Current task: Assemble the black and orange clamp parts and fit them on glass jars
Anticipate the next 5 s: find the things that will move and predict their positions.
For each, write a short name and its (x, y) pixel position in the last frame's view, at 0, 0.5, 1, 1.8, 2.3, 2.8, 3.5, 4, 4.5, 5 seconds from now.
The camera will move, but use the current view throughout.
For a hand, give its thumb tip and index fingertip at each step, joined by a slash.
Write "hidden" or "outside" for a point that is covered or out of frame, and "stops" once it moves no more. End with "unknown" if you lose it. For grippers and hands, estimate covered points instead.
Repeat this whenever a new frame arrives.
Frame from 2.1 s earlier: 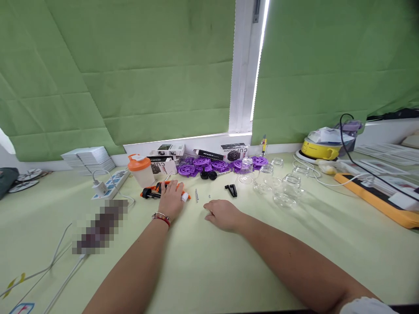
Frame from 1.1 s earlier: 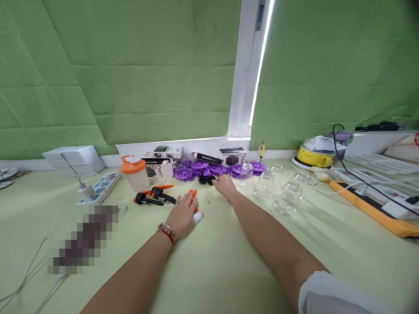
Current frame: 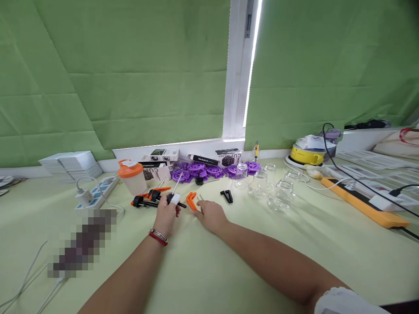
black clamp head with metal rod: (173, 201) (174, 203) (173, 204) (185, 206) (191, 210) (196, 215) (184, 207) (179, 206) (179, 206) (184, 207)
orange clamp lever: (193, 200) (192, 200) (201, 191) (213, 193) (207, 204) (204, 209) (192, 200) (188, 198) (188, 198) (192, 200)
short metal pin: (199, 204) (199, 204) (199, 204) (199, 204) (199, 204) (199, 204) (199, 204) (199, 204) (208, 210) (211, 216)
left hand: (180, 196)/(177, 195) (174, 194)/(177, 200) (181, 196)/(178, 198) (198, 208)/(190, 201) (203, 215)/(196, 200) (207, 219)/(202, 200) (182, 197)/(185, 194) (177, 197)/(179, 193) (177, 197)/(179, 195) (182, 197)/(186, 196)
right hand: (193, 212)/(197, 210) (200, 210)/(200, 212) (209, 198)/(208, 203) (223, 205)/(224, 210) (221, 212)/(221, 215) (219, 214)/(216, 219) (211, 215)/(209, 212) (204, 208)/(205, 213) (208, 215)/(208, 215) (213, 217)/(214, 220)

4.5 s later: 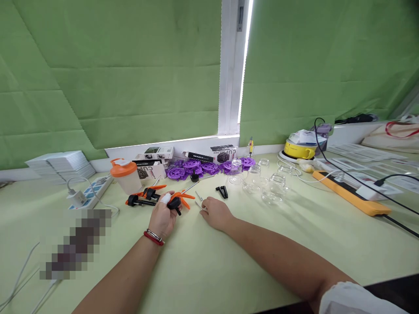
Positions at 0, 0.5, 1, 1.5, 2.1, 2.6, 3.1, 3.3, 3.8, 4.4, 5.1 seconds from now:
black clamp head with metal rod: (174, 203) (179, 204) (196, 216) (202, 222) (201, 220) (197, 219) (200, 219) (198, 218) (193, 216) (187, 211) (183, 209)
orange clamp lever: (183, 195) (187, 197) (207, 212) (212, 219) (212, 218) (203, 210) (200, 207) (199, 206) (196, 203) (190, 196) (185, 194)
black L-shaped clamp arm: (220, 191) (220, 191) (220, 191) (220, 191) (220, 191) (220, 191) (220, 191) (220, 191) (220, 191) (217, 192) (203, 206)
left hand: (172, 194)/(174, 193) (177, 195)/(180, 194) (195, 202)/(202, 204) (202, 208)/(208, 211) (199, 206)/(206, 212) (195, 202)/(201, 207) (207, 224)/(209, 207) (209, 228)/(207, 202) (201, 210)/(200, 205) (194, 203)/(191, 200) (188, 200)/(187, 198)
right hand: (203, 212)/(204, 211) (208, 213)/(209, 215) (203, 194)/(202, 192) (201, 195)/(203, 194) (200, 200)/(201, 199) (198, 218)/(197, 216) (202, 226)/(194, 221) (200, 231)/(193, 224) (210, 194)/(211, 190) (221, 193)/(223, 195) (207, 208)/(209, 206)

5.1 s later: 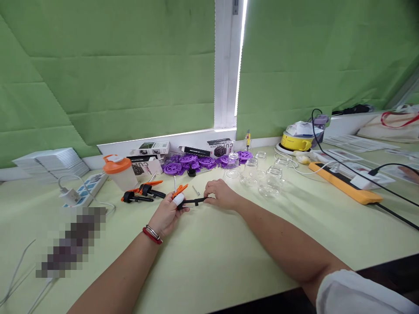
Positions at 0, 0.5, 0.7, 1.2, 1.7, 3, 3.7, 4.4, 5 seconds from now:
black clamp head with metal rod: (179, 204) (176, 200) (176, 199) (176, 200) (176, 201) (181, 201) (180, 190) (184, 188) (185, 193)
black L-shaped clamp arm: (199, 201) (197, 201) (196, 202) (195, 203) (195, 204) (193, 207) (195, 206) (192, 210) (193, 215)
left hand: (184, 195)/(183, 193) (190, 205)/(182, 194) (189, 204)/(181, 196) (188, 204)/(181, 196) (189, 207)/(183, 196) (188, 211)/(180, 189) (196, 218)/(181, 181) (201, 219)/(181, 180) (199, 222)/(187, 183)
right hand: (204, 202)/(206, 200) (203, 203)/(201, 203) (203, 204)/(200, 204) (203, 205)/(200, 205) (203, 207)/(200, 206) (199, 210)/(186, 208) (192, 205)/(188, 202) (189, 206)/(186, 210) (189, 210)/(184, 208)

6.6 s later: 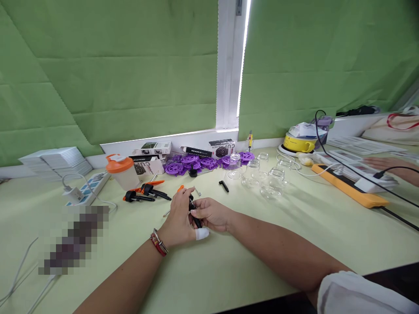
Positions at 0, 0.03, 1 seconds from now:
black clamp head with metal rod: (191, 200) (191, 200) (192, 216)
left hand: (206, 230)/(197, 190) (206, 230)/(197, 189) (193, 216)/(198, 199)
right hand: (191, 213)/(190, 214) (191, 213)/(190, 214) (207, 193)/(203, 191)

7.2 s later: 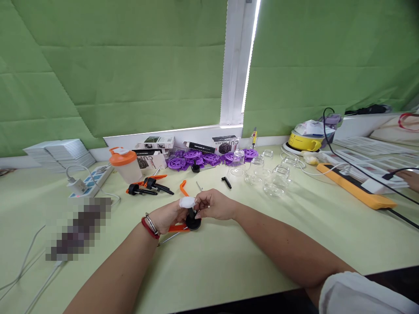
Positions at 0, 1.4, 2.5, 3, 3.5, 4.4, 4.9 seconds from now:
black clamp head with metal rod: (194, 222) (193, 221) (193, 222) (193, 222) (193, 222) (190, 186) (185, 189)
orange clamp lever: (177, 228) (177, 228) (177, 228) (177, 228) (177, 229) (192, 195) (195, 177)
black L-shaped clamp arm: (191, 213) (191, 212) (191, 212) (190, 212) (190, 212) (179, 196) (197, 196)
left hand: (194, 203)/(188, 211) (195, 202)/(191, 212) (195, 203)/(192, 211) (195, 203)/(194, 211) (194, 201)/(198, 213) (173, 200)/(190, 178) (190, 195)/(191, 181)
right hand: (197, 220)/(196, 211) (197, 220)/(196, 213) (197, 216)/(195, 212) (197, 215)/(194, 212) (197, 215)/(193, 211) (195, 189)/(188, 211) (200, 201)/(203, 204)

